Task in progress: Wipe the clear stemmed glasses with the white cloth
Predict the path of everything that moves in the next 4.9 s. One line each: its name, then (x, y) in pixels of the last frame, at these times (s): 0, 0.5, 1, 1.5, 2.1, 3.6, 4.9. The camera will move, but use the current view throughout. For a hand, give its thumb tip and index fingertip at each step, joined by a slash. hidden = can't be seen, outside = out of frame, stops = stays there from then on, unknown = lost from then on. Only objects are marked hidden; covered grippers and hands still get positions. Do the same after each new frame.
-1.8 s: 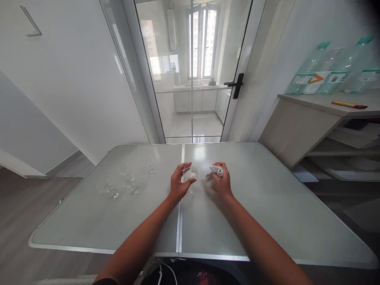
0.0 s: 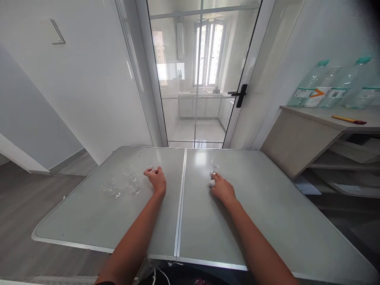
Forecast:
white cloth: (212, 184) (212, 179) (199, 181) (204, 179) (200, 182) (202, 178) (200, 187)
clear stemmed glass: (152, 165) (154, 166) (166, 166) (190, 175) (189, 178) (192, 178) (190, 181)
left hand: (159, 167)/(152, 168) (160, 163)/(153, 165) (166, 163)/(167, 163) (195, 180)/(190, 169) (196, 179)/(196, 176) (197, 187)/(195, 175) (192, 178)/(194, 180)
right hand: (216, 188)/(210, 175) (216, 185)/(210, 180) (203, 180)/(201, 178) (202, 181)/(202, 177) (201, 190)/(196, 172) (206, 175)/(203, 168) (201, 190)/(194, 178)

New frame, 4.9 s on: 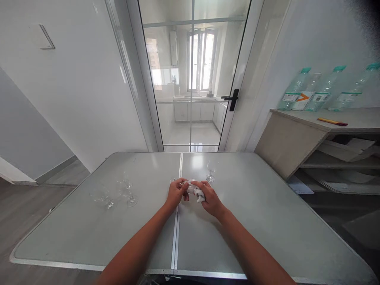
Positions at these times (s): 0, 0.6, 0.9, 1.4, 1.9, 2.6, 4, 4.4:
white cloth: (197, 192) (199, 187) (201, 178) (206, 179) (200, 181) (197, 174) (195, 185) (197, 187)
clear stemmed glass: (186, 187) (185, 185) (191, 182) (196, 187) (196, 189) (194, 188) (192, 183) (190, 183)
left hand: (189, 183)/(190, 185) (188, 181)/(189, 181) (183, 178)/(193, 180) (200, 191)/(201, 187) (198, 190)/(196, 204) (195, 186)/(196, 196) (198, 192)/(202, 195) (193, 195)/(196, 198)
right hand: (198, 195)/(190, 183) (201, 192)/(195, 181) (200, 187)/(201, 175) (200, 185)/(208, 174) (210, 175)/(203, 175) (195, 193)/(190, 182) (194, 187)/(192, 178) (194, 190)/(192, 187)

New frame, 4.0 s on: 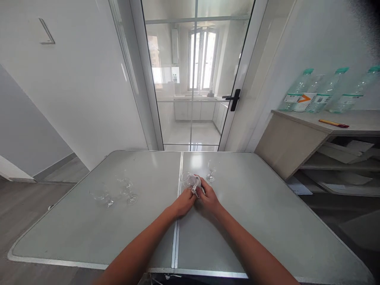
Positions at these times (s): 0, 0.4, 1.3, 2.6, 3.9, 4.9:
white cloth: (196, 184) (197, 187) (192, 189) (206, 179) (197, 199) (196, 204)
clear stemmed glass: (192, 183) (190, 183) (186, 185) (183, 178) (187, 182) (195, 183)
left hand: (199, 192)/(202, 195) (194, 194)/(196, 198) (192, 182)/(184, 176) (183, 178)/(175, 168) (190, 182)/(183, 170) (200, 190)/(194, 173)
right hand: (195, 187)/(192, 178) (194, 190)/(193, 186) (192, 194)/(193, 192) (205, 178)/(205, 182) (198, 201)/(187, 187) (203, 212)/(191, 198)

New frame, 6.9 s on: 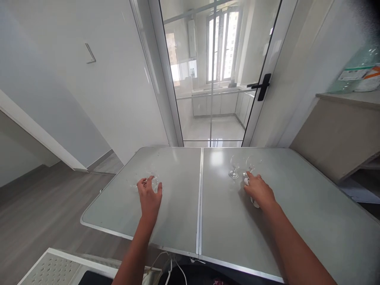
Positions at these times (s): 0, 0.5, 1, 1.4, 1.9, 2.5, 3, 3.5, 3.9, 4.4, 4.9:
white cloth: (252, 194) (235, 195) (217, 196) (217, 196) (222, 180) (216, 178) (212, 187) (216, 187) (215, 186) (218, 185) (213, 186)
clear stemmed glass: (153, 183) (165, 181) (203, 177) (203, 179) (209, 183) (208, 184) (202, 191) (203, 184) (205, 189) (205, 184) (204, 187)
left hand: (159, 184)/(154, 178) (172, 176)/(164, 169) (207, 179)/(204, 168) (204, 184)/(206, 173) (207, 188)/(211, 179) (206, 187)/(208, 175) (205, 195)/(209, 186) (207, 188)/(213, 179) (206, 188)/(211, 182) (210, 188)/(213, 179) (209, 187)/(211, 182)
right hand: (249, 186)/(247, 175) (231, 196)/(228, 191) (219, 178)/(221, 187) (216, 187)/(217, 181) (234, 172)/(230, 179) (217, 183)/(217, 184) (212, 210)/(202, 189) (224, 177)/(213, 168) (211, 206)/(203, 184) (224, 177)/(212, 169) (214, 190)/(207, 175)

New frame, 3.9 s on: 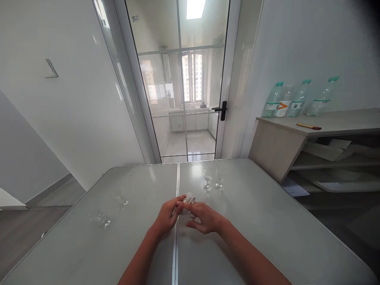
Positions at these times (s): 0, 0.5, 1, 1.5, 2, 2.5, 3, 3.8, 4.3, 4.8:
white cloth: (189, 203) (192, 201) (187, 203) (193, 196) (191, 199) (194, 207) (196, 196) (192, 190) (192, 194) (196, 201)
clear stemmed glass: (181, 207) (181, 202) (180, 205) (184, 197) (186, 202) (187, 212) (188, 202) (182, 199) (186, 202) (188, 202)
left hand: (181, 207)/(187, 198) (185, 205)/(189, 194) (184, 204)/(186, 198) (184, 204)/(189, 190) (187, 207)/(187, 196) (189, 209)/(185, 218) (189, 207)/(186, 194) (180, 197)/(174, 205) (188, 207)/(182, 210) (185, 202)/(179, 209)
right hand: (187, 225)/(178, 202) (197, 191)/(187, 185) (188, 207)/(182, 191) (191, 200)/(191, 187) (194, 195)/(189, 187) (194, 204)/(186, 195) (205, 186)/(203, 181) (199, 193)/(196, 189) (195, 206)/(187, 205) (200, 192)/(196, 194)

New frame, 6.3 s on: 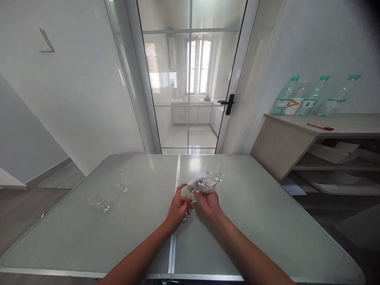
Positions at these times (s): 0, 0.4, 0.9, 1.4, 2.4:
white cloth: (202, 186) (192, 197) (185, 208) (186, 202) (190, 205)
clear stemmed glass: (191, 198) (188, 191) (186, 189) (182, 191) (182, 189)
left hand: (192, 197)/(188, 186) (187, 193)/(182, 180) (182, 190)/(180, 179) (181, 190)/(177, 179) (179, 190)/(178, 178)
right hand: (201, 183)/(202, 184) (195, 184)/(190, 183) (185, 195)/(180, 194) (183, 198)/(186, 198) (189, 191)/(185, 198)

